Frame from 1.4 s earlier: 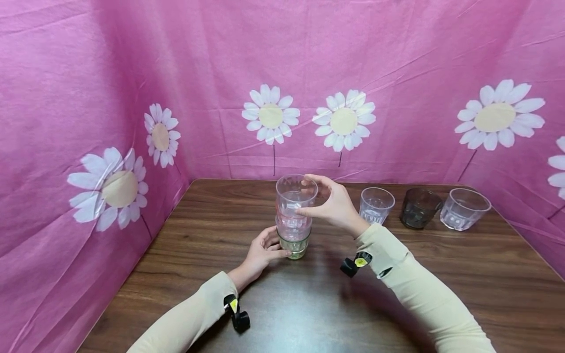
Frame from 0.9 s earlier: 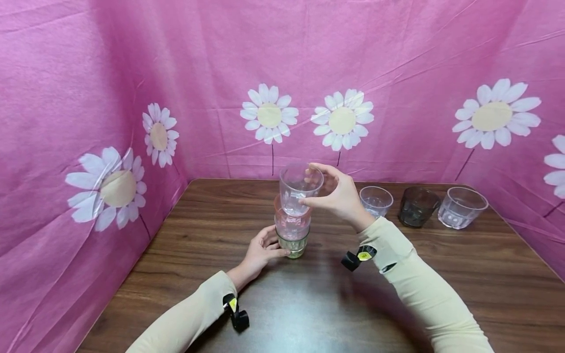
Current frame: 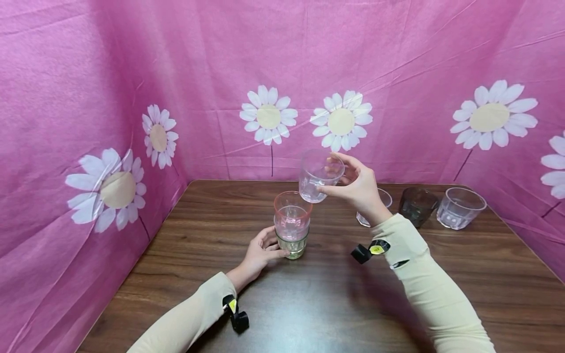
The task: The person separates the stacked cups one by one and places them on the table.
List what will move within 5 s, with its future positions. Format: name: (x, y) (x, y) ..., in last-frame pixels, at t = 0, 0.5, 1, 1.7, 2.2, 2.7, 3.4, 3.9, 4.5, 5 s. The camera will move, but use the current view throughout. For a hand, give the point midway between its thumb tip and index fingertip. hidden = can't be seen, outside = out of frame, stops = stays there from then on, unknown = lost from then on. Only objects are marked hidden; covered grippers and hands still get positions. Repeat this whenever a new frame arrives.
clear plastic cup: (320, 177) (329, 176) (335, 182) (334, 194) (328, 203) stops
right hand: (332, 171) (343, 171) (348, 176) (345, 190) (338, 200) (338, 203) (343, 197) (337, 185) (304, 207) (301, 211)

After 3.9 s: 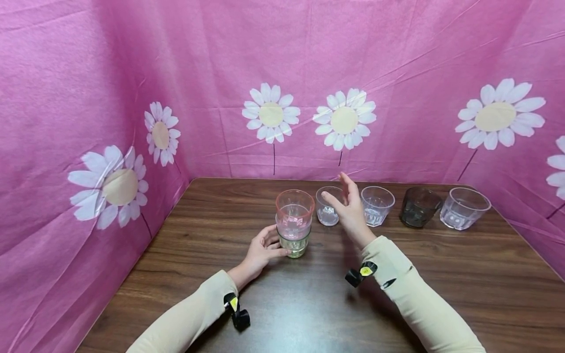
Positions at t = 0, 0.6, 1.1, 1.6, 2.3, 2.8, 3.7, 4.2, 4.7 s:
pink plastic cup: (295, 212) (295, 212) (295, 212) (298, 204) (315, 198) (336, 207) (366, 226) (383, 233) (408, 234)
right hand: (339, 185) (306, 206) (303, 210) (306, 202) (325, 198) (345, 204) (375, 226) (393, 232) (422, 234)

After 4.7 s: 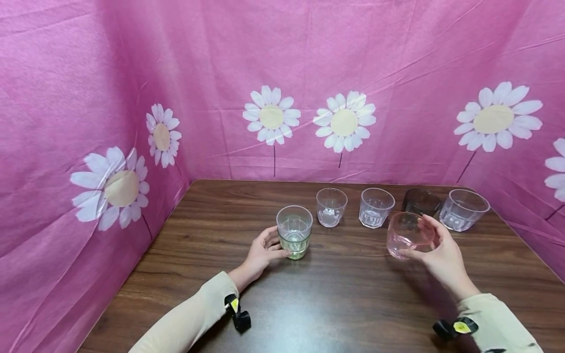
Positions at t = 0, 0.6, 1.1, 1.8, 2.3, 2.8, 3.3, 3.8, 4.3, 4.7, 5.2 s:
pink plastic cup: (409, 235) (444, 238) (476, 241) (485, 242) stops
right hand: (422, 235) (460, 236) (493, 237) (509, 241) (507, 240) (512, 235) (484, 213) (412, 211) (358, 216) (325, 222) (307, 221)

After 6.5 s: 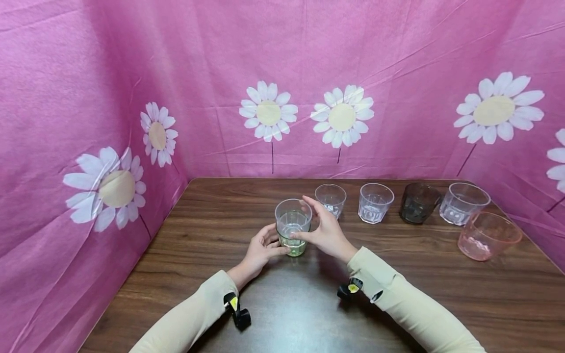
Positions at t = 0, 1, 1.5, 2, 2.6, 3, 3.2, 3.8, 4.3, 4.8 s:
clear plastic cup: (293, 220) (305, 202) (322, 204) (338, 212) (360, 226) (383, 233) (395, 234) (424, 234) (430, 236) (431, 236)
right hand: (302, 218) (317, 201) (333, 203) (351, 210) (373, 225) (395, 231) (410, 232) (441, 231) (449, 234) (450, 234)

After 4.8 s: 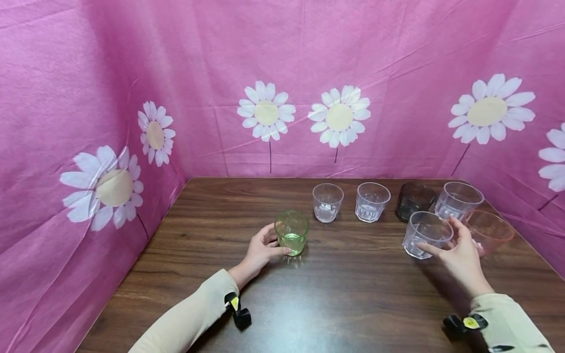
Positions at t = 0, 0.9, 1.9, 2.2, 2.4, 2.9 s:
green plastic cup: (291, 232) (311, 222) (360, 225) (368, 226) (371, 228) (376, 232)
left hand: (291, 239) (309, 228) (358, 230) (367, 230) (371, 230) (375, 236)
right hand: (446, 232) (453, 235) (426, 265) (423, 273) (419, 278) (413, 279)

